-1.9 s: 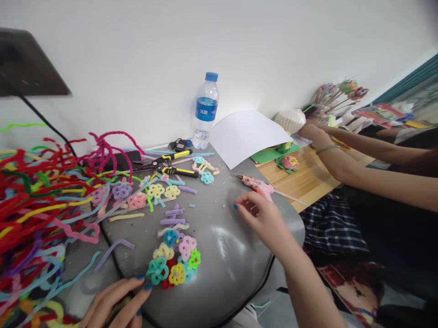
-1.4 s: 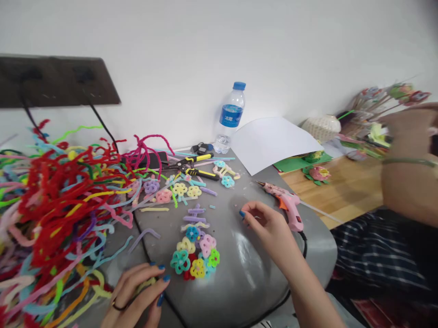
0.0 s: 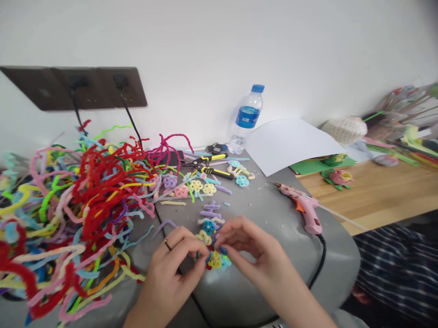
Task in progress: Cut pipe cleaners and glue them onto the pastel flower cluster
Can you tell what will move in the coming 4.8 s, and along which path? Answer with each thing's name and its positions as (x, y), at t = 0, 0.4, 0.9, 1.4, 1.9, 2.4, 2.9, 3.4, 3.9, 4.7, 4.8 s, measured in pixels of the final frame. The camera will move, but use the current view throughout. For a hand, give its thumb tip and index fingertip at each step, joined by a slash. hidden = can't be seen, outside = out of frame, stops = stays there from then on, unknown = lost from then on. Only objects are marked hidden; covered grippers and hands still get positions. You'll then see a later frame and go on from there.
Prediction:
black and yellow pliers: (205, 165) (205, 165) (206, 164) (234, 148) (314, 205) (272, 250) (276, 252) (276, 255) (275, 251) (281, 243) (277, 247)
left hand: (196, 247)/(205, 259) (185, 230)/(190, 237) (183, 229)/(185, 231) (182, 221)/(183, 230) (210, 216)/(205, 220) (248, 218)/(238, 226) (253, 217)/(245, 223) (256, 217)/(248, 225) (255, 216)/(245, 224) (250, 216)/(242, 221) (250, 215)/(242, 220)
right hand: (223, 244)/(219, 238) (221, 177)/(216, 170) (214, 174)/(206, 159) (246, 165)/(245, 143) (303, 225)/(305, 203) (286, 276)/(271, 238) (289, 276)/(274, 246) (286, 276)/(274, 250) (279, 271)/(272, 255) (286, 268)/(275, 238) (287, 274)/(275, 237)

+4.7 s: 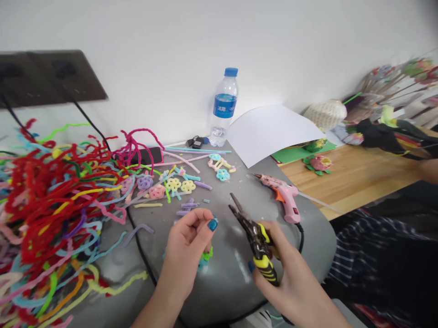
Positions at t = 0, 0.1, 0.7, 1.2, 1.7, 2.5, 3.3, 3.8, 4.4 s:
black and yellow pliers: (256, 239) (252, 244) (247, 250) (247, 251) (244, 246) (239, 212) (211, 168) (176, 159) (180, 166)
tiny pipe cleaner snippet: hidden hidden (211, 222) (209, 219) (208, 214) hidden hidden hidden (177, 237)
left hand: (216, 218)/(213, 222) (215, 217)/(212, 221) (213, 220)/(212, 221) (215, 219)/(211, 222) (216, 213)/(211, 217) (194, 217)/(188, 219) (174, 215)/(163, 234) (157, 220)/(156, 230) (177, 234)/(177, 241)
right hand: (261, 265)/(250, 235) (262, 270)/(249, 234) (258, 274)/(244, 241) (256, 272)/(245, 250) (250, 264)/(242, 249) (238, 225)/(244, 206) (207, 179)/(211, 156) (182, 166)/(179, 155) (176, 241)/(177, 242)

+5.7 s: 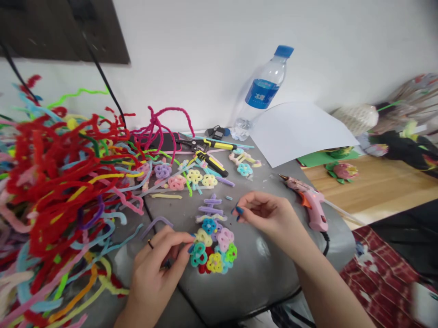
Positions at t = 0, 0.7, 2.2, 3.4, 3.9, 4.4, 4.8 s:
tiny pipe cleaner snippet: (233, 210) (250, 210) (265, 193) (252, 195) (252, 198) (271, 190) (239, 207)
left hand: (186, 241)/(195, 243) (174, 236)/(183, 240) (154, 233)/(154, 253) (157, 233)/(158, 248) (156, 235)/(159, 250) (158, 234)/(159, 250) (159, 236)/(161, 253)
right hand: (231, 211)/(237, 211) (253, 206)/(253, 208) (271, 194)/(266, 196) (259, 201)/(257, 202) (257, 202)/(256, 205) (272, 189)/(271, 198) (238, 208)/(239, 214)

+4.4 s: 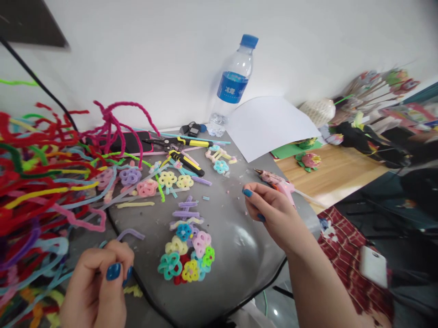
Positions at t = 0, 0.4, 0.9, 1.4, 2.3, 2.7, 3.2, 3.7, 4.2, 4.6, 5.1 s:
tiny pipe cleaner snippet: (243, 189) (213, 210) (196, 221) hidden hidden hidden hidden hidden hidden hidden hidden
left hand: (116, 257)/(120, 274) (118, 258)/(121, 278) (120, 264)/(120, 285) (122, 263)/(120, 287) (122, 263)/(119, 289) (122, 264)/(120, 287) (122, 261)/(119, 286) (127, 256)/(123, 283) (127, 258)/(124, 282) (126, 259)/(122, 283) (132, 266)/(127, 290)
right hand: (243, 188)/(244, 196) (212, 211)/(214, 216) (200, 220)/(199, 224) (204, 216)/(203, 219) (202, 220)/(209, 217) (202, 214)/(211, 214) (213, 209)/(210, 212) (206, 219)/(201, 224) (205, 222)/(199, 223) (206, 218)/(203, 225) (255, 188)/(254, 192)

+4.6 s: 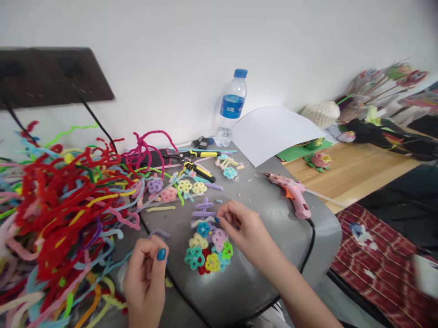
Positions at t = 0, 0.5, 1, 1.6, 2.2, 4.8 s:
left hand: (163, 244)/(160, 265) (167, 249)/(165, 269) (166, 248)/(164, 267) (164, 253)/(167, 270) (162, 255)/(168, 263) unknown
right hand: (221, 217)/(219, 223) (260, 187)/(261, 191) (265, 199)/(267, 208) (255, 221)/(253, 215) (275, 235)/(270, 251) (267, 240)/(263, 253)

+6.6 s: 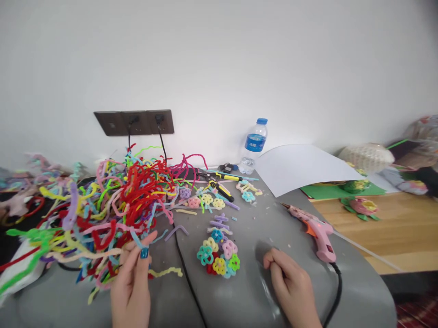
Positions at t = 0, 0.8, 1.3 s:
light blue pipe cleaner: (141, 245) (172, 248) (178, 254)
left hand: (150, 250)/(150, 240) (168, 244)/(172, 243) (172, 249)/(179, 248)
right hand: (274, 261)/(269, 272) (275, 260)/(268, 271) (208, 265)/(204, 269)

